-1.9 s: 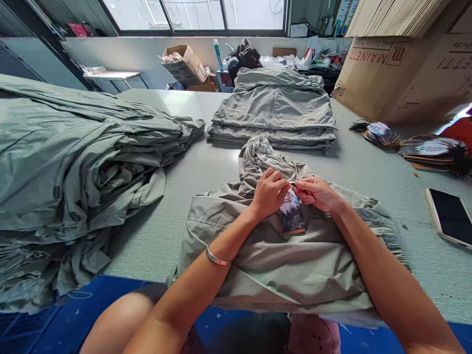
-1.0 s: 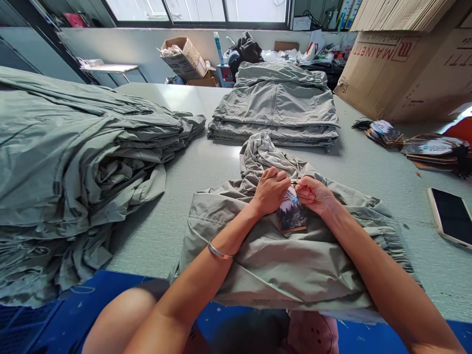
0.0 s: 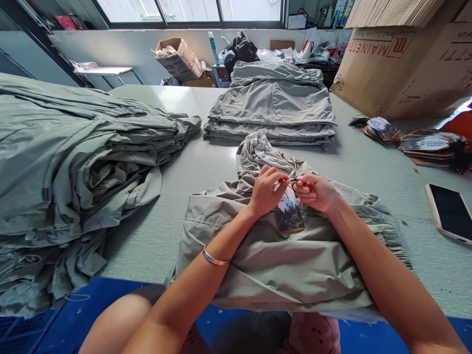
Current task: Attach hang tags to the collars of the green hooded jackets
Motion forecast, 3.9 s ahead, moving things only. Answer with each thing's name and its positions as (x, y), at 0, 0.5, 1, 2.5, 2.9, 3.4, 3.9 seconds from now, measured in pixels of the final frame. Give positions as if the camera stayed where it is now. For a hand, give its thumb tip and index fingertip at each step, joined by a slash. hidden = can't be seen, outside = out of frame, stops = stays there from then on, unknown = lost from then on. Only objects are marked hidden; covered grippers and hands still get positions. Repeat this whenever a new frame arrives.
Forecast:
left hand: (288, 179)/(287, 183) (293, 183)/(292, 182) (292, 184)/(291, 186) (290, 187)/(285, 196) (290, 187)/(285, 198) (290, 189)/(288, 194) (279, 179)/(279, 166)
right hand: (298, 180)/(301, 185) (294, 183)/(297, 189) (293, 184)/(303, 190) (287, 178)/(300, 189) (288, 178)/(300, 189) (292, 175)/(303, 188) (381, 170)/(401, 165)

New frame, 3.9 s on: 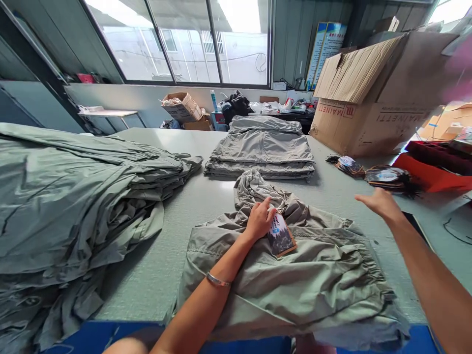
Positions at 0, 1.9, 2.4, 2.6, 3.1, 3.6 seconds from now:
green hooded jacket: (280, 264) (284, 270) (284, 270) (284, 273) (280, 272) (279, 268)
left hand: (274, 209)/(273, 197) (238, 208)/(240, 201) (214, 231)/(212, 222) (222, 236)/(218, 223) (225, 246)/(217, 243) (222, 250)/(212, 250)

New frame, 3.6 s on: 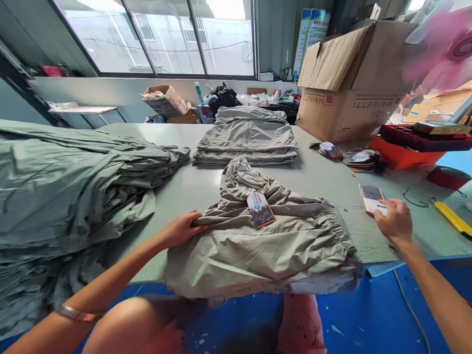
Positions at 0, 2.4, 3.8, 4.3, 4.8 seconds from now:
green hooded jacket: (260, 236) (271, 205) (271, 205) (271, 205) (264, 229)
right hand: (374, 208)/(375, 202) (374, 193)/(369, 178) (392, 197)/(386, 191) (390, 207)/(384, 196) (325, 207)/(323, 197)

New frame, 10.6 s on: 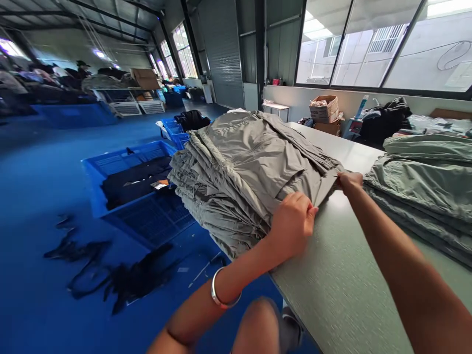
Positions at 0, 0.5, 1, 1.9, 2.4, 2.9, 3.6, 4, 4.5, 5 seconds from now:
green hooded jacket: (265, 157) (317, 219) outside outside outside outside outside outside outside outside
left hand: (315, 209)/(312, 218) outside unknown

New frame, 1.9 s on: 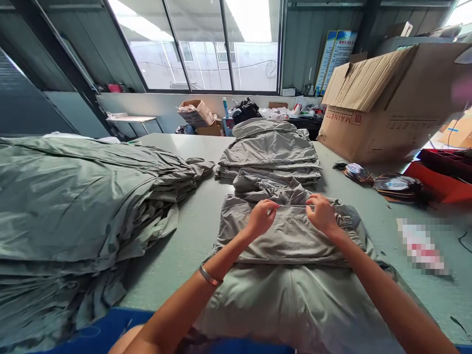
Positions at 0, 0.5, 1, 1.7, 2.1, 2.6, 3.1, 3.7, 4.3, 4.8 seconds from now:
green hooded jacket: (291, 241) (283, 231) (283, 212) (281, 230) (283, 245) (284, 248) (285, 254) (284, 252) (292, 258) (292, 262)
bundle of hang tags with black strings: (355, 173) (350, 168) (350, 169) (343, 182) (340, 188) (346, 191) stops
left hand: (274, 210)/(280, 210) (288, 205)/(291, 201) (289, 207)/(291, 202) (290, 205)/(291, 202) (292, 215)/(292, 208) (271, 205)/(275, 202) (277, 209)/(279, 202) (280, 213)/(280, 218) (282, 215)/(284, 219) (290, 218)/(292, 217)
right hand: (308, 206)/(304, 205) (343, 173)/(346, 172) (352, 160)/(360, 162) (335, 187)/(343, 180) (349, 189)/(344, 189) (284, 201)/(280, 195) (289, 202)/(285, 205) (284, 201)/(284, 202) (300, 225)/(295, 227) (303, 231)/(298, 230)

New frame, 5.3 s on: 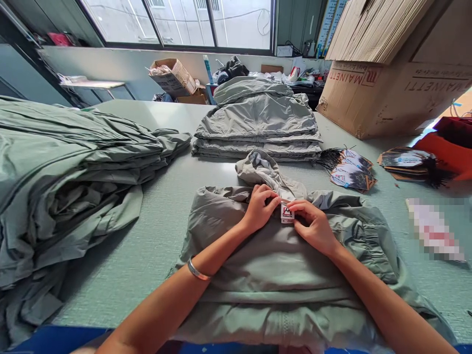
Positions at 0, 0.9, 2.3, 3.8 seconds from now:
green hooded jacket: (284, 258) (280, 250) (272, 245) (271, 254)
forest-print hang tag: hidden hidden (346, 184) (309, 247)
left hand: (280, 196)/(280, 201) (288, 192)/(294, 186) (340, 214)/(342, 209) (308, 236)/(307, 228)
right hand: (293, 221)/(289, 213) (350, 182)/(345, 179) (337, 191)/(349, 188) (297, 212)/(299, 220)

